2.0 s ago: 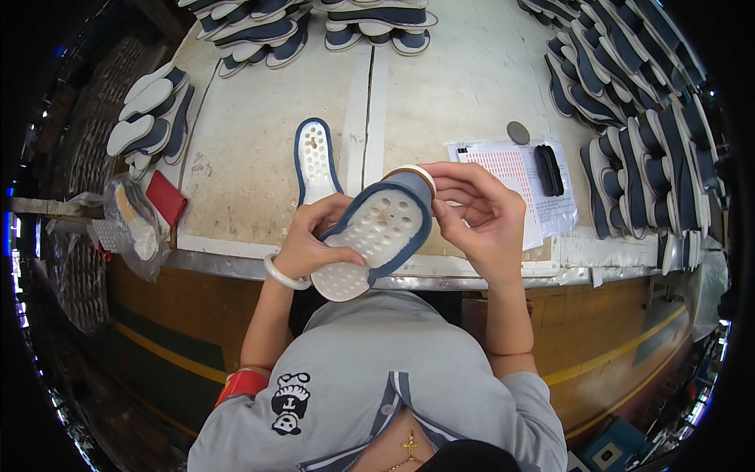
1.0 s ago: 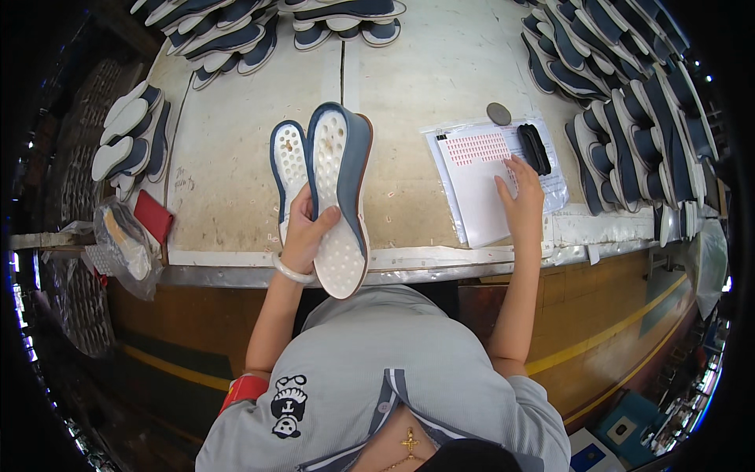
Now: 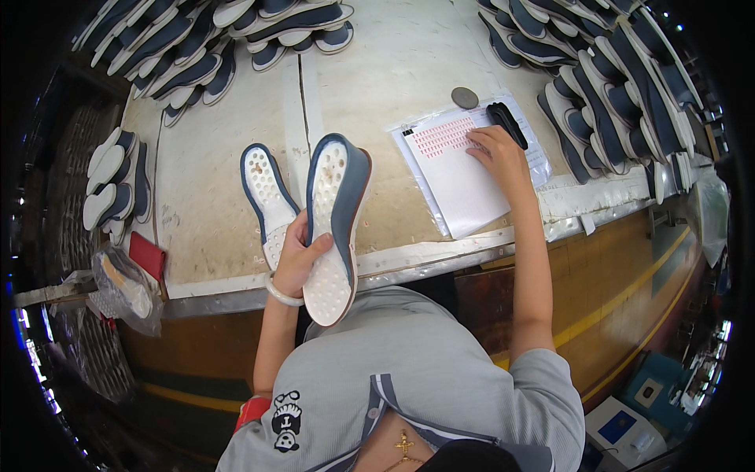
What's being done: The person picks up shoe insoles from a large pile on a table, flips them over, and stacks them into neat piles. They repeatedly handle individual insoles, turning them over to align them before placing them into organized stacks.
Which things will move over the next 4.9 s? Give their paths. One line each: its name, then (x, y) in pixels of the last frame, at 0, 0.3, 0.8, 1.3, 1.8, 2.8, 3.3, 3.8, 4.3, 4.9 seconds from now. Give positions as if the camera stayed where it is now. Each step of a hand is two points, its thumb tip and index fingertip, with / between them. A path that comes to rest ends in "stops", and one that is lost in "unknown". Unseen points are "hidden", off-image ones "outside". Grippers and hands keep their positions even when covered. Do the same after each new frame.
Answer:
blue and white wedge sole: (334, 227) (345, 225) (342, 225) (331, 225) (338, 225) (346, 226) (392, 158) (386, 183) (385, 189) (397, 175)
blue and white wedge sole: (270, 203) (270, 203) (270, 203) (270, 203) (270, 203) (270, 203) (270, 203) (265, 215) (277, 233) (272, 221)
left hand: (331, 234)/(330, 206) (346, 234)/(339, 199) (342, 233)/(338, 200) (326, 229)/(331, 205) (332, 232)/(339, 206) (340, 235)/(349, 210) (255, 196)/(239, 184) (269, 209)/(255, 184) (250, 226)/(275, 200) (261, 205)/(290, 186)
right hand: (472, 150)/(471, 137) (459, 149)/(460, 139) (459, 149)/(461, 141) (461, 149)/(461, 142) (421, 156)/(415, 140) (385, 151)/(360, 144) (447, 121)/(433, 103) (448, 137)/(422, 116) (452, 147)/(423, 124) (467, 140)/(443, 111)

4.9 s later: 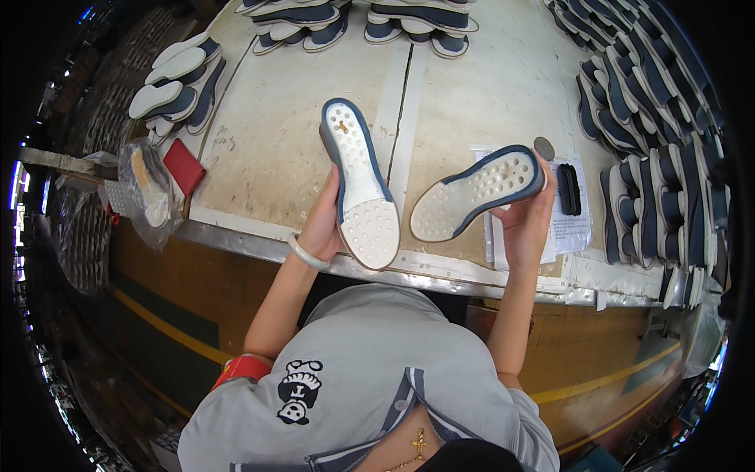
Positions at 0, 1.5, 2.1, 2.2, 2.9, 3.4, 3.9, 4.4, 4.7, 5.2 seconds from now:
blue and white wedge sole: (478, 192) (486, 197) (441, 193) (431, 198) (291, 180) (171, 127) (163, 58) (161, 52) (163, 50) (151, 57)
blue and white wedge sole: (359, 184) (372, 196) (366, 262) (356, 270) (305, 259) (188, 183) (165, 85) (163, 84) (164, 72) (153, 72)
left hand: (336, 165)/(369, 160) (358, 177)/(407, 165) (389, 191)/(409, 202) (388, 193)/(409, 204) (272, 174)/(327, 161) (166, 126)/(188, 122) (158, 54)/(164, 64) (182, 63)/(160, 45) (171, 88)/(162, 45) (163, 76)/(155, 47)
right hand: (551, 188)/(536, 155) (508, 140)/(472, 124) (397, 270)/(372, 231) (386, 283)/(358, 252) (328, 271)/(279, 236) (305, 174)/(305, 157) (329, 176)/(323, 167) stops

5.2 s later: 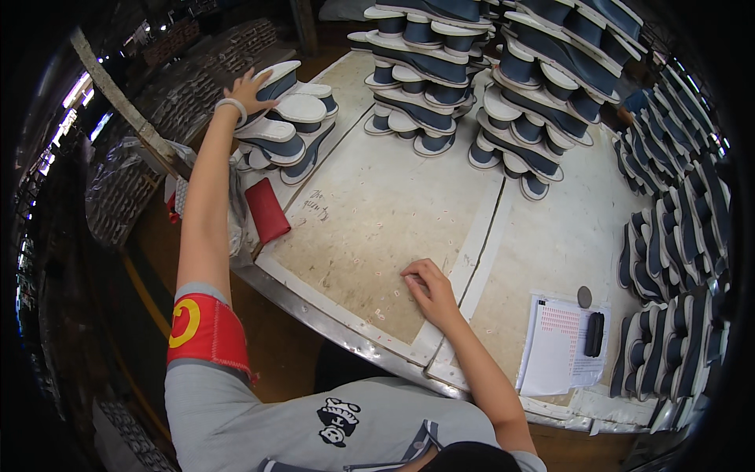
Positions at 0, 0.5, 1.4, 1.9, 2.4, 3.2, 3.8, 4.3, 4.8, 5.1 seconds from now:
blue and white wedge sole: hidden hidden hidden hidden hidden hidden hidden hidden (657, 372) (500, 318)
blue and white wedge sole: hidden hidden hidden hidden hidden (711, 337) (711, 337) (709, 360) (605, 393) (494, 331)
left hand: (271, 104)/(273, 70) (313, 130)/(311, 103) (230, 68)/(223, 58) (249, 87)/(243, 93) (199, 115)/(204, 119) outside unknown
right hand: (409, 280)/(405, 274) (409, 280)/(406, 274) (410, 279)/(408, 275) (411, 278)/(409, 275) (410, 277)/(407, 275) (491, 326)/(494, 309) unknown

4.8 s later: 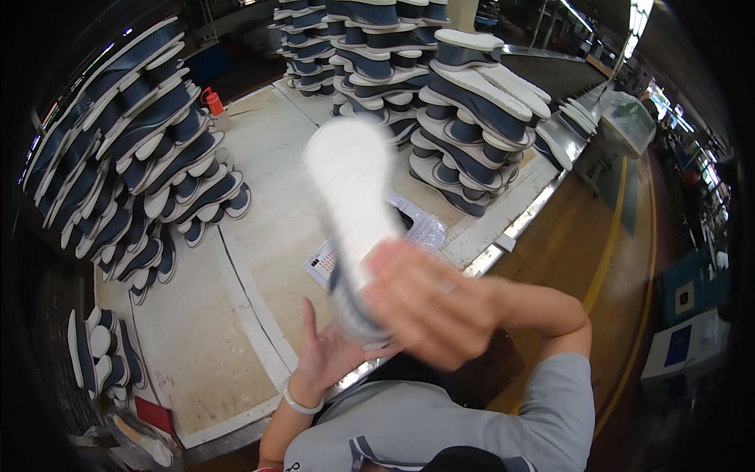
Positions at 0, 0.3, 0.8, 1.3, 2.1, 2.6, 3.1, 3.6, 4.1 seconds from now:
blue and white wedge sole: (357, 212) (279, 321) (297, 292) (296, 322) (290, 317) (275, 296) (289, 302) (294, 312) (297, 322)
blue and white wedge sole: (347, 289) (298, 327) (242, 328) (262, 342) (259, 333) (242, 308) (246, 332) (258, 340) (261, 356)
left hand: (316, 301)/(370, 298) (275, 325)/(304, 310) (242, 336)/(236, 323) (245, 343)/(265, 329) (257, 345)/(234, 322) (241, 315)/(216, 299) (213, 333)/(246, 307) (229, 346)/(268, 317) (232, 375)/(270, 321)
right hand: (401, 324)/(390, 282) (334, 382)/(295, 366) (289, 273)/(292, 269) (279, 282)/(288, 285) (276, 290)/(280, 278) (254, 264)/(268, 260) (265, 257)/(244, 277) (288, 276)/(247, 293) (287, 288)/(253, 313)

